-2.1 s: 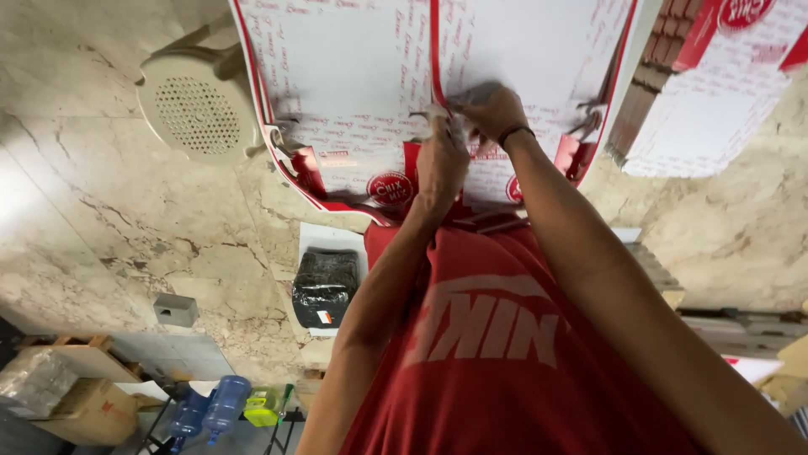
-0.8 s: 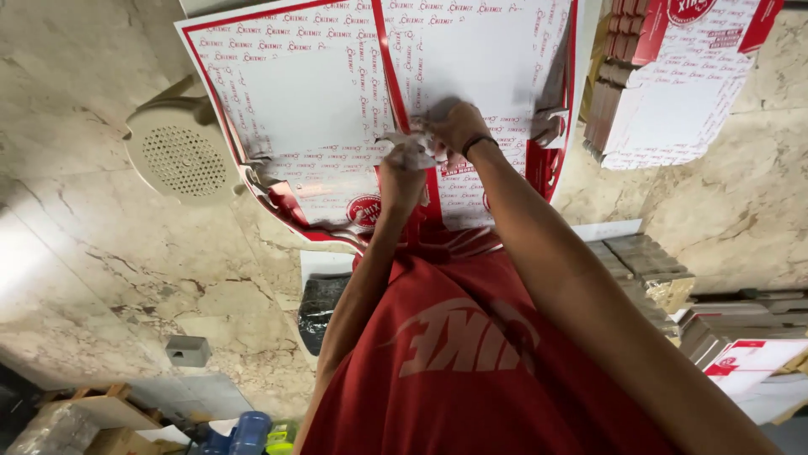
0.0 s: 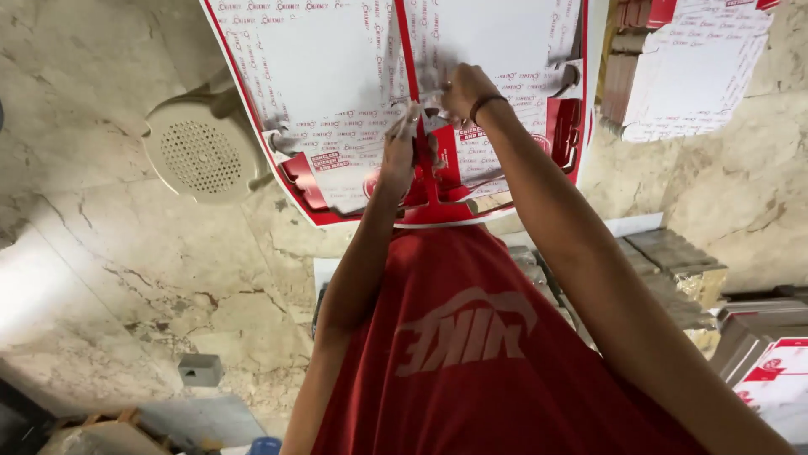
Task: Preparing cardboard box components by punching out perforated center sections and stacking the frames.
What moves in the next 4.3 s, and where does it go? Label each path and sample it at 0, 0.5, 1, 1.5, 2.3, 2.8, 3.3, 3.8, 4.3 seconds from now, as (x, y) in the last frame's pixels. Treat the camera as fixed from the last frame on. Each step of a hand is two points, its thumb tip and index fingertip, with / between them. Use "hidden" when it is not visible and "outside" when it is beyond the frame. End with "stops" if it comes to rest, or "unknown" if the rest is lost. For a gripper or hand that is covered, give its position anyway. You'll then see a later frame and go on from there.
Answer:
red and white cardboard sheet frame: (412, 82) (410, 92) (413, 84) (411, 115) (396, 190) (387, 154) (396, 149) (380, 120) (399, 102)
printed Chix Mix box blanks: (331, 95) (327, 112) (329, 100) (333, 150) (407, 251) (457, 176) (469, 161) (463, 104) (476, 78)
printed Chix Mix box blanks: (495, 70) (497, 71) (500, 73) (493, 90) (374, 120) (306, 130) (317, 125) (299, 131) (314, 110)
left hand: (415, 112)/(430, 127) (431, 126)/(422, 127) (320, 59)/(311, 37) (286, 54)/(250, 11) (329, 268)/(336, 265) (450, 247)/(457, 246) (279, 216)/(269, 205) (273, 223)/(250, 195) (305, 191)/(264, 168)
right hand: (444, 108)/(446, 105) (479, 117)/(491, 138) (794, 43)/(784, 33) (401, 210)/(392, 211) (471, 210)/(495, 170) (525, 221)/(536, 199) (493, 243)/(503, 232) (528, 180)/(537, 169) (543, 171)/(539, 162)

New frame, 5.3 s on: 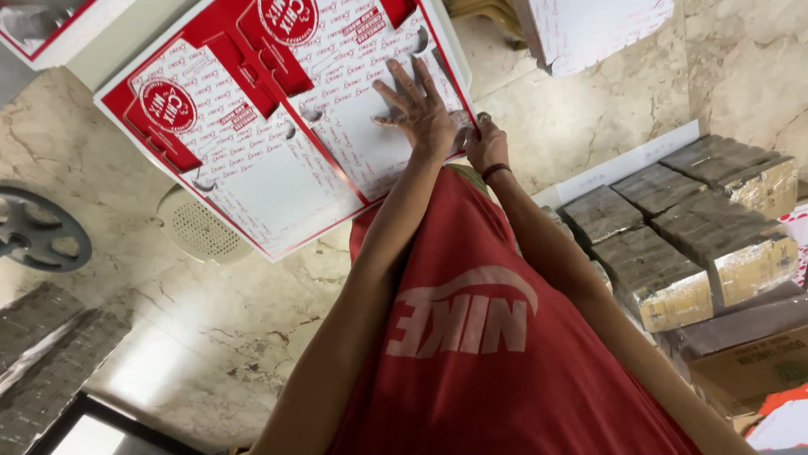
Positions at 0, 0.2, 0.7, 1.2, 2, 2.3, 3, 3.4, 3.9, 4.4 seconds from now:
red and white cardboard sheet frame: (303, 124) (303, 123) (305, 122) (302, 120) (296, 114) (298, 119) (293, 122) (299, 121) (285, 130) (291, 119)
printed Chix Mix box blanks: (372, 82) (372, 82) (372, 82) (372, 82) (372, 82) (372, 82) (372, 82) (371, 87) (360, 91) (356, 84)
left hand: (432, 117)/(414, 58) (435, 115)/(415, 56) (451, 111)/(418, 55) (418, 133)/(428, 70) (427, 125)/(427, 71) (433, 138)/(425, 74) (399, 143)/(424, 92) (381, 157)/(412, 139) (354, 163)/(398, 141) (346, 159)/(390, 127)
right hand: (476, 131)/(474, 131) (476, 132)/(479, 136) (474, 134)/(483, 130) (462, 134)/(470, 145) (456, 143)/(464, 164) (460, 136)/(470, 150) (465, 140)/(469, 153) (389, 181)/(394, 201) (372, 186)/(375, 200) (355, 190)/(372, 214)

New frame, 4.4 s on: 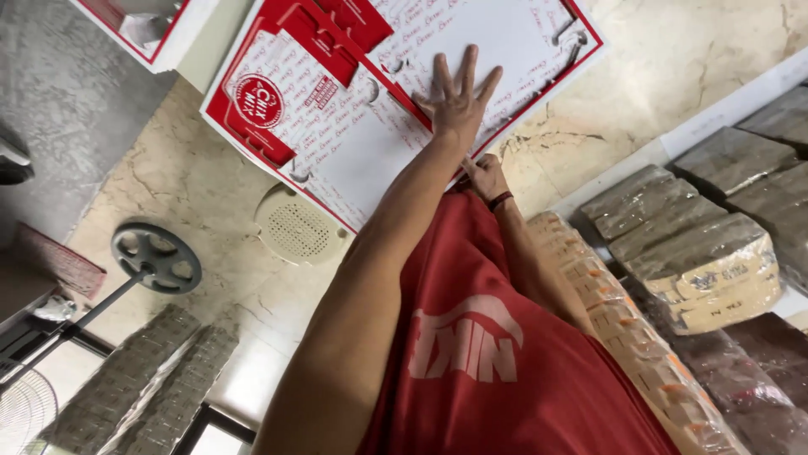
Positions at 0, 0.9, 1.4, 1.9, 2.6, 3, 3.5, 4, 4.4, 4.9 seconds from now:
red and white cardboard sheet frame: (385, 82) (399, 81) (394, 69) (397, 90) (397, 71) (414, 54) (401, 57) (390, 62) (396, 51) (387, 36)
printed Chix Mix box blanks: (448, 32) (465, 35) (458, 26) (458, 34) (466, 1) outside outside outside outside outside
printed Chix Mix box blanks: (328, 129) (338, 128) (336, 122) (338, 133) (346, 130) (364, 118) (358, 135) (343, 137) (339, 117) (333, 105)
left hand: (450, 113)/(499, 62) (451, 99)/(502, 73) (449, 99)/(506, 59) (470, 96)/(512, 59) (590, 93)/(577, 48) (587, 111)/(568, 110) (548, 161)/(519, 167) (605, 107)/(572, 60) (576, 92)/(554, 56) (646, 46)/(627, 34)
right hand: (458, 150)/(481, 174) (466, 142)/(459, 143) (460, 143)/(455, 145) (471, 153)/(469, 163) (629, 45)/(604, 47) (635, 49)/(597, 57) (588, 33)/(578, 45) outside outside outside

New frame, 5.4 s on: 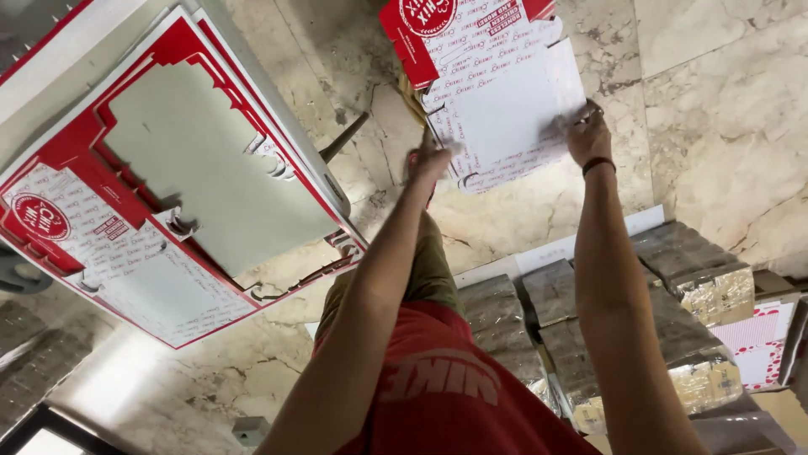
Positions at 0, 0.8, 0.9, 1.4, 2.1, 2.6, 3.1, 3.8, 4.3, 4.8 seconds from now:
red and white cardboard sheet frame: (170, 221) (170, 221) (170, 221) (170, 221) (170, 221) (170, 221) (163, 218) (150, 250) stops
printed Chix Mix box blanks: (492, 76) (496, 77) (490, 70) (457, 76) (498, 56) (412, 78) (197, 359) stops
printed Chix Mix box blanks: (107, 259) (107, 259) (107, 259) (107, 259) (107, 259) (107, 259) (116, 251) (125, 257) (126, 244) (126, 244)
left hand: (453, 148)/(425, 120) (458, 147)/(440, 125) (454, 138)/(429, 120) (412, 225)/(411, 195) outside (420, 76)/(400, 22) (177, 323)/(138, 319) (122, 342)/(108, 325) (212, 268)/(142, 244) (209, 289)/(157, 250)
right hand: (562, 113)/(575, 106) (580, 133)/(545, 154) (584, 140)/(547, 160) (520, 180)/(520, 187) (521, 147)/(511, 149) (489, 190)/(499, 192) (305, 289)/(323, 277) (222, 297)/(221, 293) (218, 304)/(222, 292) (206, 308)/(230, 283)

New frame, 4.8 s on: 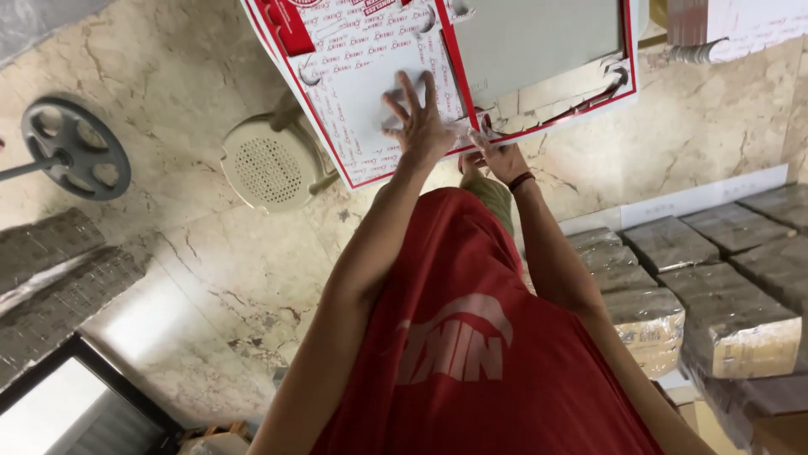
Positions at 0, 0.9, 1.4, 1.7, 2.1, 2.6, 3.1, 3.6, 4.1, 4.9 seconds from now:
red and white cardboard sheet frame: (452, 44) (448, 55) (428, 82) (433, 97) (411, 112) (417, 105) (438, 98) (446, 34) stops
printed Chix Mix box blanks: (372, 70) (373, 76) (366, 82) (371, 84) (359, 89) (360, 79) (370, 64) (372, 60) (367, 69) (358, 59)
left hand: (450, 131)/(423, 70) (384, 143)/(415, 101) (349, 138)/(401, 120) (352, 141)/(399, 119) (355, 153)/(397, 123) (353, 135)/(402, 122) (355, 134)/(403, 124) (339, 153)/(341, 131) (450, 181)/(472, 143) (441, 156)/(451, 133)
right hand: (470, 137)/(476, 126) (441, 148)/(434, 160) (379, 165)/(375, 179) (384, 173)/(381, 176) (353, 183)/(353, 201) (355, 170)/(337, 185) (351, 174)/(332, 196) (489, 195)/(495, 191) (536, 127)/(534, 131) (431, 141)/(424, 143)

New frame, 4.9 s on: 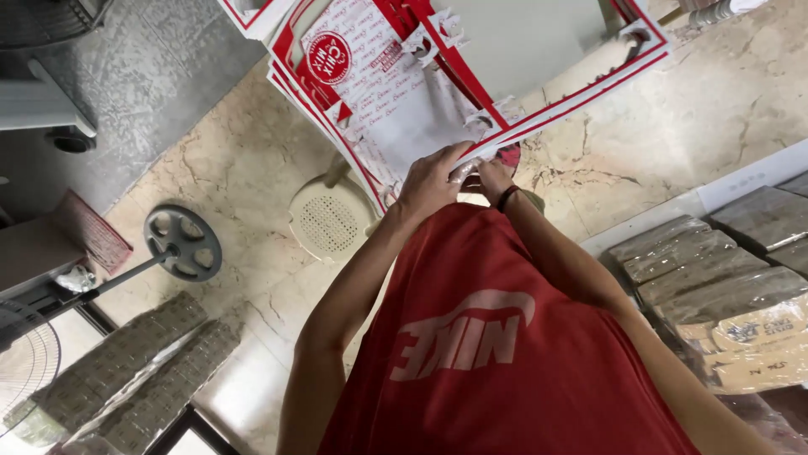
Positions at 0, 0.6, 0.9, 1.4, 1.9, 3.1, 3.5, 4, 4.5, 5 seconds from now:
red and white cardboard sheet frame: (448, 63) (439, 64) (467, 71) (469, 113) (447, 75) (443, 61) (436, 63) (409, 77) (394, 90) (412, 78)
printed Chix Mix box blanks: (385, 107) (431, 133) (444, 137) (558, 207) (793, 285) outside outside outside outside outside
left hand: (469, 165)/(474, 143) (450, 142)/(462, 117) (436, 136)/(453, 103) (457, 154)/(463, 134) (479, 188)/(473, 168) (464, 163)/(468, 156) (468, 183)/(463, 172) (445, 184)/(444, 176) (440, 189)/(441, 182) (439, 197)/(439, 167)
right hand: (461, 160)/(456, 164) (496, 171)/(492, 186) (524, 186)/(515, 185) (664, 219)/(651, 209) outside outside outside outside outside outside

